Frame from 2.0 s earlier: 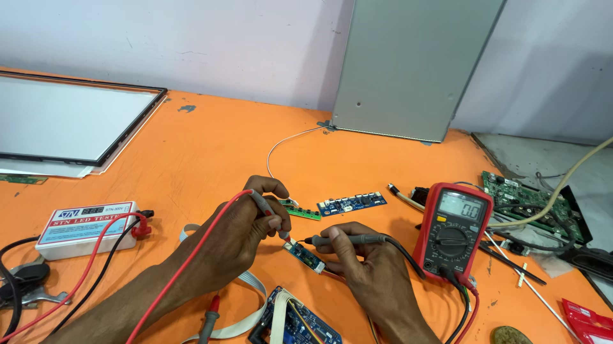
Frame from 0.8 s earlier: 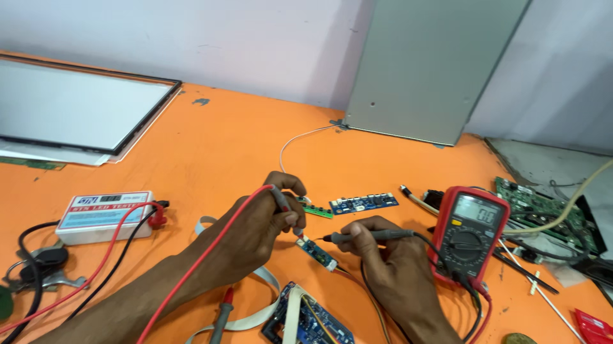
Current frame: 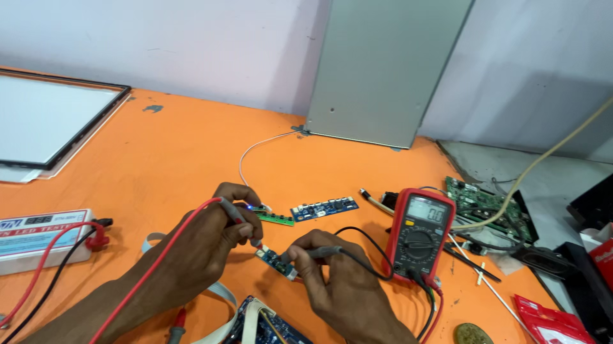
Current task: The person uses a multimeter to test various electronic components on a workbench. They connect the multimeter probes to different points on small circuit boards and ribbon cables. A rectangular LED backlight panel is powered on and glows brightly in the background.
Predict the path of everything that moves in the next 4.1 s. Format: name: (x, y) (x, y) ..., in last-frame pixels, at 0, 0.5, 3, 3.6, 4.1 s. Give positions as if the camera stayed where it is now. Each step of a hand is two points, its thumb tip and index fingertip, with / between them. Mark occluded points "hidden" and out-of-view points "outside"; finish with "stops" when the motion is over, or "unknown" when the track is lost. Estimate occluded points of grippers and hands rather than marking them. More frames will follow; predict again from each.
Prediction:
red and grey test probe: (240, 221) (243, 223) hidden hidden outside
black and grey test probe: (314, 253) (322, 249) hidden outside (561, 155)
left hand: (247, 223)/(247, 227) (247, 227)/(256, 216) outside outside/(7, 210) outside
right hand: (294, 250)/(298, 263) (303, 247)/(301, 254) (607, 171)/(560, 169) outside/(606, 170) (597, 193)/(567, 176)

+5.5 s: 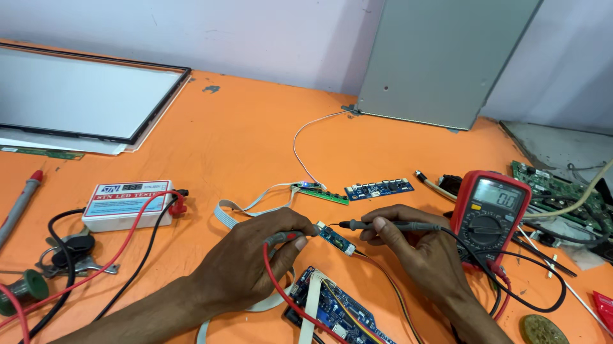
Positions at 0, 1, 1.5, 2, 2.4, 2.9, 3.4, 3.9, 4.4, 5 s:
red and grey test probe: (285, 237) (297, 237) (297, 237) (297, 238) (300, 238) (308, 233) (333, 219) (328, 204) stops
black and grey test probe: (391, 226) (385, 228) (384, 226) (383, 227) (383, 228) (375, 228) (368, 232) (375, 232) stops
left hand: (302, 243)/(308, 233) (308, 245)/(309, 235) (309, 245)/(310, 234) (309, 244)/(311, 233) (311, 245)/(311, 234) (305, 243)/(307, 227) (315, 231)/(312, 222) (322, 214)/(321, 210) (326, 212)/(319, 217) (326, 213)/(319, 216)
right hand: (378, 219)/(368, 223) (373, 222)/(363, 225) (371, 221)/(360, 224) (370, 223)/(361, 224) (369, 222)/(360, 225) (362, 223)/(353, 226) (356, 227)/(346, 231) (361, 227)/(351, 229) stops

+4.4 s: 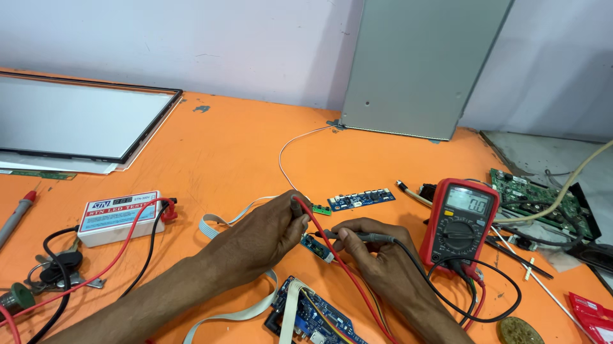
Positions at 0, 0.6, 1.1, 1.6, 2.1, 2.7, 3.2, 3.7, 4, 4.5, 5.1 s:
red and grey test probe: (298, 209) (297, 211) (299, 220) (293, 222) (290, 223) (291, 224) (294, 224) (292, 228) (292, 228) (293, 227) (290, 232)
left hand: (307, 219)/(302, 224) (307, 220)/(302, 223) (307, 232)/(306, 216) (303, 234)/(299, 226) (302, 238)/(298, 232) (300, 237)/(297, 228) (303, 237)/(301, 231) (301, 239)/(297, 234) (302, 240)/(298, 234) (301, 241)/(298, 233) (299, 245)/(298, 235)

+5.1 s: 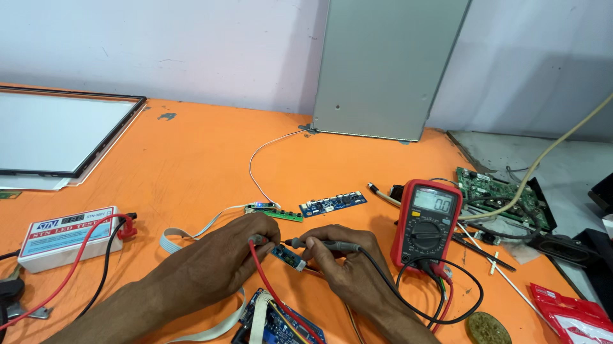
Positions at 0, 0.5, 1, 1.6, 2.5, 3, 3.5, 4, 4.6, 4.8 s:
red and grey test probe: (261, 240) (259, 243) (256, 243) (255, 242) (249, 245) (248, 245) (251, 246) (247, 246) (239, 243) (238, 244)
black and grey test probe: (325, 245) (331, 242) (330, 243) (331, 243) (331, 242) (336, 242) (335, 245) (331, 246) (339, 244) (339, 244)
right hand: (311, 241)/(303, 242) (316, 238)/(310, 239) (316, 239)/(310, 240) (317, 239)/(311, 240) (317, 239)/(309, 240) (322, 238)/(318, 243) (318, 243)/(314, 249) (315, 244)/(309, 248) (325, 239)/(318, 242) (325, 239)/(318, 241)

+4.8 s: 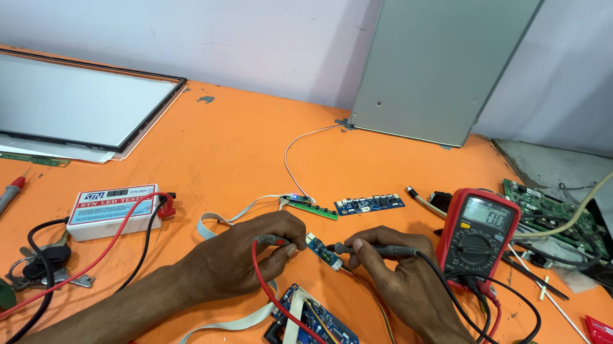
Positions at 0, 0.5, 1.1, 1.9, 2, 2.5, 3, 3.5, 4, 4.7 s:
red and grey test probe: (271, 240) (273, 241) (274, 236) (267, 224) (268, 224) (271, 225) (265, 224) (266, 222) (271, 224) (272, 225)
left hand: (291, 256)/(297, 244) (294, 255)/(298, 243) (290, 250)/(295, 242) (283, 234)/(286, 224) (284, 236)/(286, 226) (285, 237)/(288, 227) (282, 236)/(284, 226) (281, 232)/(283, 226) (284, 235)/(288, 228) (285, 236)/(289, 228)

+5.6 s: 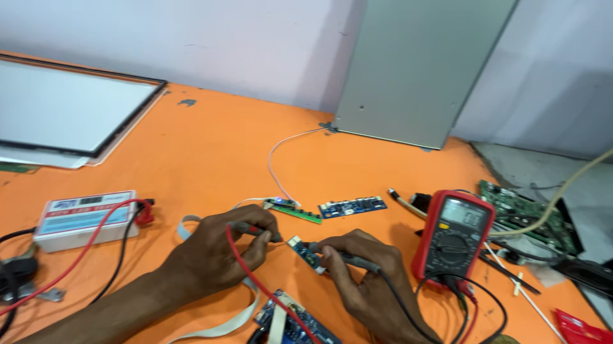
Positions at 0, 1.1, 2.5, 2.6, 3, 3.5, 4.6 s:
right hand: (327, 252)/(322, 250) (337, 241)/(329, 242) (335, 242)/(327, 242) stops

